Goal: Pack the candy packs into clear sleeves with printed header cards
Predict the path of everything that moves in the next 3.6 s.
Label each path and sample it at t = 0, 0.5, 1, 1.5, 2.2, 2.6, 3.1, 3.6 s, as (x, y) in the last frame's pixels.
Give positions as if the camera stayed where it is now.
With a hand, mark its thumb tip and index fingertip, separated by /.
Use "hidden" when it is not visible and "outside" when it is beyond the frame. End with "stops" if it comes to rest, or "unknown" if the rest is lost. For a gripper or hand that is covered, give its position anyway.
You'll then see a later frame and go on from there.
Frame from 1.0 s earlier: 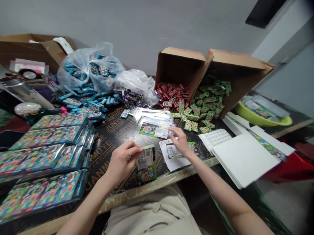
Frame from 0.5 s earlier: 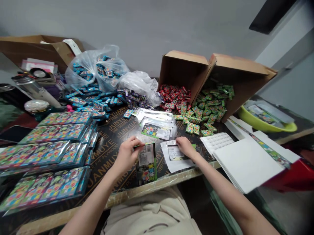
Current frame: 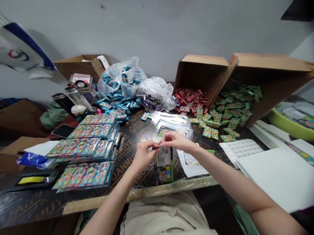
clear sleeve with green printed card: (164, 164) (163, 163) (134, 158) (150, 161) (148, 168) (146, 168) (85, 177) (84, 175)
clear sleeve with green printed card: (169, 133) (169, 133) (169, 133) (169, 133) (169, 133) (169, 133) (169, 133) (163, 132)
left hand: (159, 149)/(159, 149) (159, 149)/(161, 145) (150, 175)/(159, 159) (151, 147)/(151, 144) (149, 154)/(147, 150) (151, 153)/(147, 147) (105, 188)/(109, 173) (141, 168)/(139, 154)
right hand: (160, 145)/(164, 145) (166, 139)/(165, 135) (179, 146)/(179, 149) (177, 141)/(177, 142) (146, 149)/(151, 149) (148, 149)/(150, 144) (165, 143)/(167, 129) (166, 137)/(165, 136)

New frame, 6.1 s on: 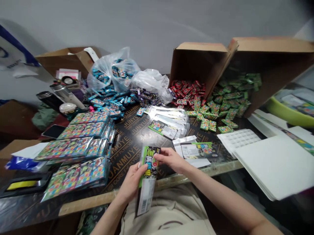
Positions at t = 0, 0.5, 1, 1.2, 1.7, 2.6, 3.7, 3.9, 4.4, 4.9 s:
clear sleeve with green printed card: (148, 178) (156, 155) (155, 156) (158, 160) (157, 164) (162, 165) (143, 158) (140, 161) (138, 169) (136, 151)
blue candy pack: (141, 112) (141, 112) (141, 112) (141, 112) (141, 112) (141, 112) (134, 129) (137, 134) (137, 135) (160, 143)
left hand: (149, 165)/(153, 165) (151, 157)/(153, 154) (146, 139)/(152, 139) (151, 146)/(152, 140) (154, 149)/(153, 148) (156, 161)/(162, 156) (156, 172)/(156, 148) (155, 174)/(155, 148) (153, 178)/(153, 151) (151, 156)/(145, 134)
right hand: (156, 156)/(153, 149) (159, 159)/(156, 152) (166, 134)/(161, 138) (163, 140)/(162, 138) (163, 146)/(161, 146) (171, 160)/(167, 155) (131, 128)/(137, 122) (133, 134)/(133, 122) (141, 139)/(131, 127) (165, 150)/(154, 132)

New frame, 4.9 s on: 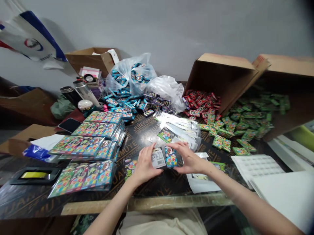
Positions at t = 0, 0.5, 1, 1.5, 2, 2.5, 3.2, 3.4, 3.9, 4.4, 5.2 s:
clear sleeve with green printed card: (147, 163) (146, 159) (145, 169) (145, 169) (145, 175) (145, 175) (146, 175) (147, 171) (151, 173) (153, 168) (148, 171)
purple candy pack: (149, 112) (149, 112) (149, 112) (145, 129) (148, 139) (165, 172) (172, 164) (175, 161) (175, 172) hidden hidden
left hand: (161, 169)/(157, 145) (160, 166)/(157, 142) (157, 181)/(160, 158) (157, 180)/(160, 156) (146, 152)/(141, 146) (165, 168)/(158, 150) (163, 167)/(160, 155) (157, 183)/(158, 158) (157, 186)/(160, 157) (161, 176)/(158, 150) (158, 177)/(169, 155)
right hand: (177, 167)/(168, 146) (169, 154)/(168, 138) (158, 107)/(160, 97) (151, 120)/(150, 116) (148, 145)/(149, 132) (171, 192)/(167, 161) (171, 180)/(175, 155) (174, 176)/(180, 150) (177, 188)/(175, 156) (185, 162)/(186, 147) (203, 119)/(205, 110)

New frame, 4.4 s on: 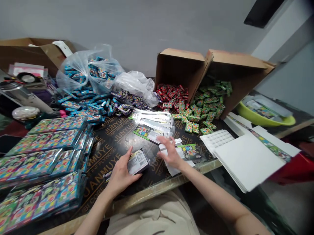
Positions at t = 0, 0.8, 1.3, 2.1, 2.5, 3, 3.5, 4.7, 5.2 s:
clear sleeve with green printed card: (129, 166) (123, 171) (123, 168) (117, 176) (117, 176) (119, 168) (123, 167) (118, 173) (123, 169)
red candy pack: hidden hidden (167, 104) (146, 167) (144, 168) (147, 158) (148, 154) hidden hidden
green candy pack: (189, 127) (189, 127) (189, 127) (189, 127) (189, 127) (189, 127) (189, 127) (146, 158) (150, 154)
left hand: (138, 171)/(130, 147) (135, 173)/(143, 149) (140, 169)/(138, 145) (143, 161)/(149, 162) (144, 166)/(140, 155) (131, 175)/(124, 148) (132, 175)/(125, 145) (147, 158)/(149, 156) (132, 178)/(130, 150)
right hand: (158, 151)/(157, 137) (174, 110)/(174, 101) (167, 110)/(169, 101) (146, 182)/(145, 149) (150, 178)/(147, 149) (151, 167)/(153, 143) (153, 164)/(154, 144) (149, 176)/(152, 140) (150, 166)/(149, 146)

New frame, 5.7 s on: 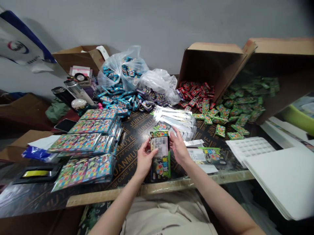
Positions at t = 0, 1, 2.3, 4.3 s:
clear sleeve with green printed card: (160, 155) (168, 162) (168, 161) (157, 149)
left hand: (158, 149)/(151, 138) (164, 148)/(163, 145) (160, 148)/(169, 145) (163, 162)/(172, 152)
right hand: (172, 133)/(174, 126) (174, 146)/(172, 142) (195, 144)/(194, 147) (187, 144)/(187, 146)

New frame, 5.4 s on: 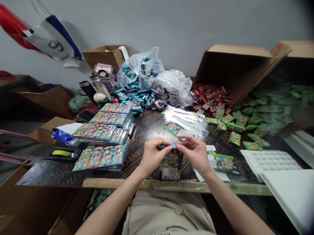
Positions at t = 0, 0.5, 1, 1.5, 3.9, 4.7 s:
clear sleeve with green printed card: (171, 163) (174, 165) (175, 163) (174, 163) (95, 153) (95, 153)
clear sleeve with green printed card: (177, 131) (177, 131) (177, 131) (177, 131) (177, 129) (172, 117)
left hand: (173, 147)/(173, 148) (174, 158)/(176, 157) (169, 158)/(174, 157) (170, 153)/(172, 154) (113, 160)/(61, 159) (147, 139)/(147, 131)
right hand: (178, 146)/(179, 137) (187, 161)/(188, 149) (189, 153)/(189, 139) (174, 149)/(177, 151) (181, 135)/(187, 125) (181, 122)/(183, 123)

